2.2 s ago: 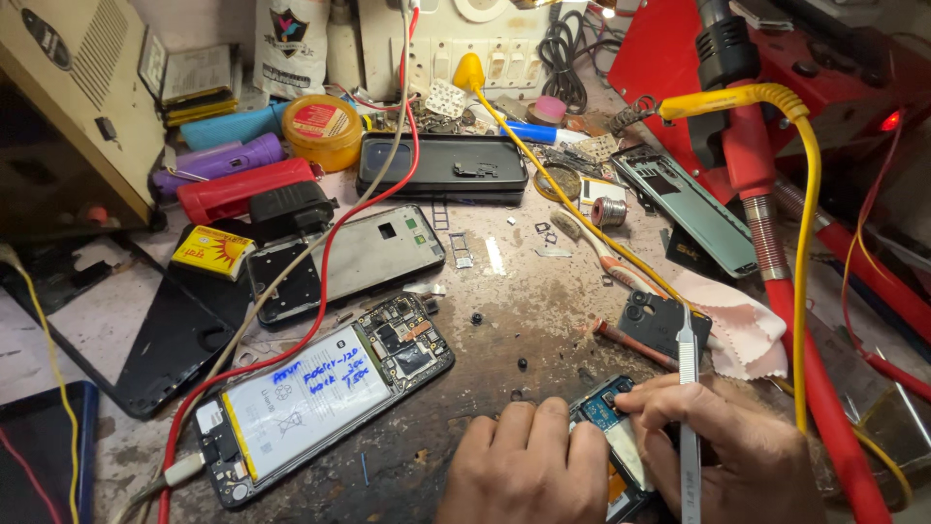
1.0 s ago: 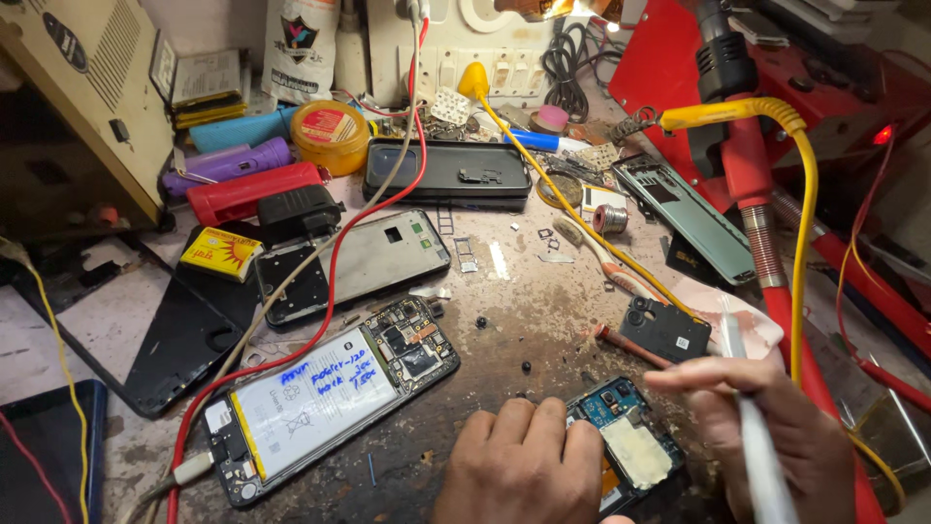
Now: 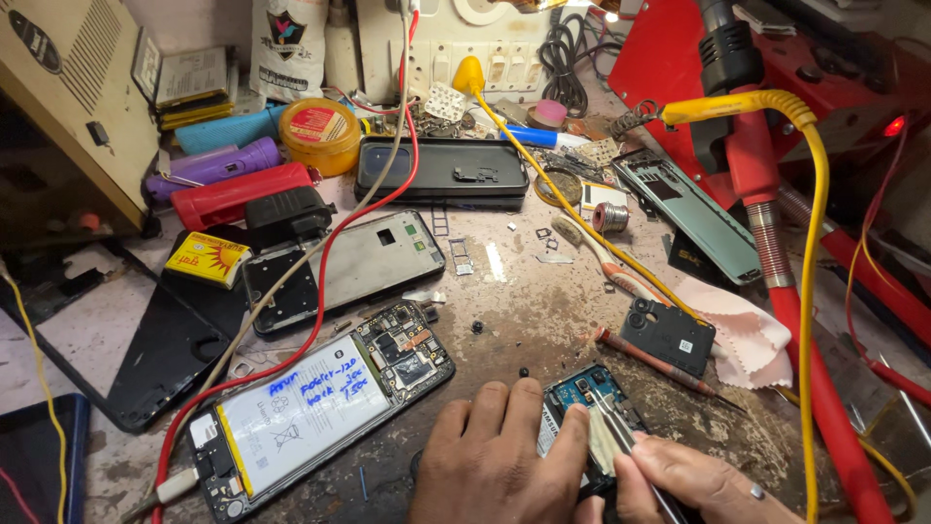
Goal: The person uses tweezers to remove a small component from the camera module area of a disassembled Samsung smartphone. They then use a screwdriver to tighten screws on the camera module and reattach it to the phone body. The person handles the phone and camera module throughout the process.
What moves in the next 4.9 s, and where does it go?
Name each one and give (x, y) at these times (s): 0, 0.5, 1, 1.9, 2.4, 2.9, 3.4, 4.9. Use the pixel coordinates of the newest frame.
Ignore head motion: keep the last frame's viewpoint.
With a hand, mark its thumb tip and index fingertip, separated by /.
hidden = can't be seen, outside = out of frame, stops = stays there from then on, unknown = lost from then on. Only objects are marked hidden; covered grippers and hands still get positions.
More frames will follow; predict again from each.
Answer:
left hand: (591, 497)/(574, 408) (578, 465)/(562, 402) (588, 483)/(565, 402) (588, 482)/(564, 404) (586, 488)/(563, 406) stops
right hand: (622, 469)/(643, 442) (615, 472)/(622, 453) (618, 482)/(623, 461) (620, 468)/(635, 450) (612, 478)/(620, 456) (614, 480)/(617, 451) (611, 472)/(620, 450) (619, 470)/(629, 443)

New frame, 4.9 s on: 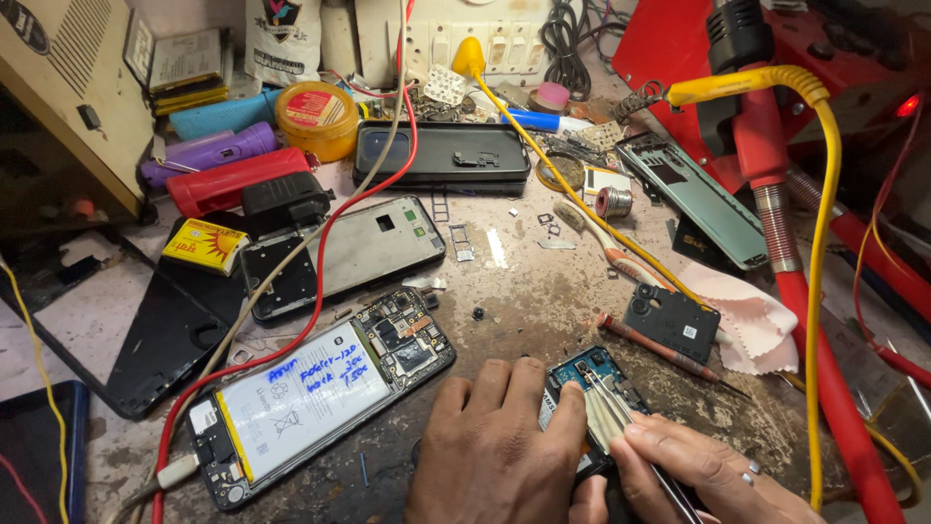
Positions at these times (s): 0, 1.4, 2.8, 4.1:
right hand: (624, 457)/(635, 430) (610, 472)/(606, 444) (624, 453)/(636, 429) (615, 441)/(636, 420)

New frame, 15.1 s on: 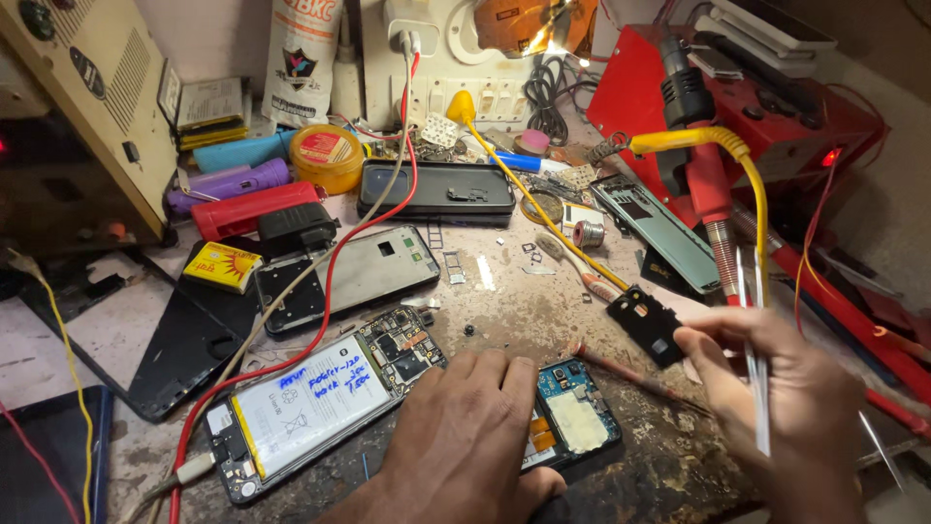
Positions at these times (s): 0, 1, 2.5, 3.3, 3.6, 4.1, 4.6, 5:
metal tweezers: (755, 357) (672, 404) (672, 381) (600, 374) (624, 383) (677, 392) (609, 400) (643, 325)
opened Samsung phone with blue circuit board: (541, 429) (537, 422) (489, 443) (472, 445) (476, 446) (481, 446) (485, 443) (486, 437)
black camera module cover: (649, 326) (578, 398) (573, 410) (549, 406) (557, 406) (566, 411) (569, 406) (572, 406)
left hand: (552, 495)/(519, 393) (555, 487)/(547, 364) (565, 463)/(570, 436) (565, 457)/(561, 440) (570, 456)/(571, 438) (589, 497)/(558, 438) (561, 466)/(560, 445) (575, 474)/(563, 443)
right hand: (680, 348)/(686, 330) (604, 407)/(618, 389) (614, 417)/(616, 412) (579, 412)/(567, 383) (605, 421)/(588, 400) (640, 474)/(639, 458) (630, 493)/(607, 471) (649, 373)/(626, 360)

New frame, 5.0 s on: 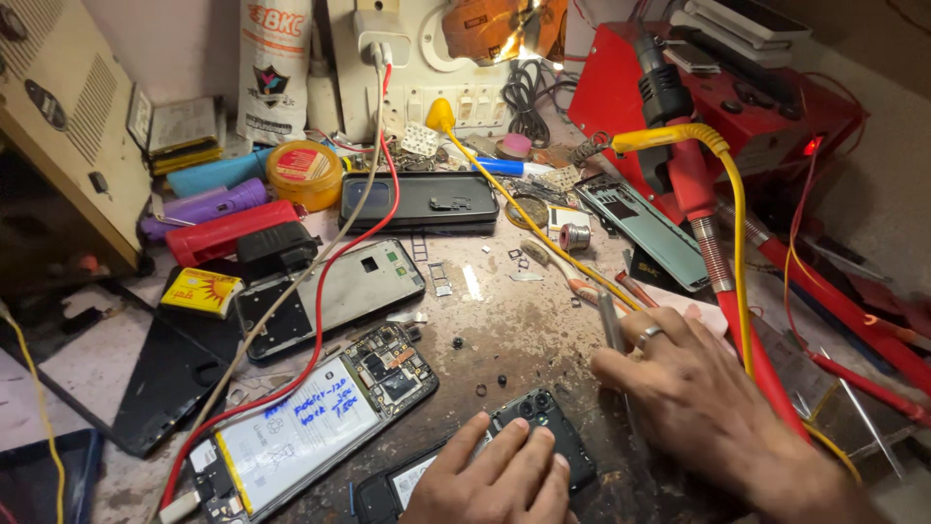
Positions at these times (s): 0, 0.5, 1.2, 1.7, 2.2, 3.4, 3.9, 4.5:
metal tweezers: (617, 349) (545, 340) (545, 340) (545, 340) (545, 340) (545, 340) (545, 340) hidden
opened Samsung phone with blue circuit board: (473, 463) (468, 465) (459, 465) (459, 468) (452, 462) (448, 461) stops
black camera module cover: (553, 432) (507, 424) stops
thin red screwdriver: (637, 293) (633, 296) (621, 357) (600, 339) (638, 347) (606, 397) (602, 395) (612, 411)
left hand: (564, 497)/(551, 464) (541, 500)/(547, 484) (531, 500)/(527, 493) (529, 504)/(527, 493) (527, 487)/(518, 475) (530, 486)/(534, 462) stops
right hand: (635, 385)/(611, 373) (642, 305)/(636, 290) (606, 370)/(666, 305) (572, 371)/(635, 298) (602, 378)/(700, 292) (584, 440)/(650, 361) (576, 444)/(631, 363) (600, 441)/(666, 382)

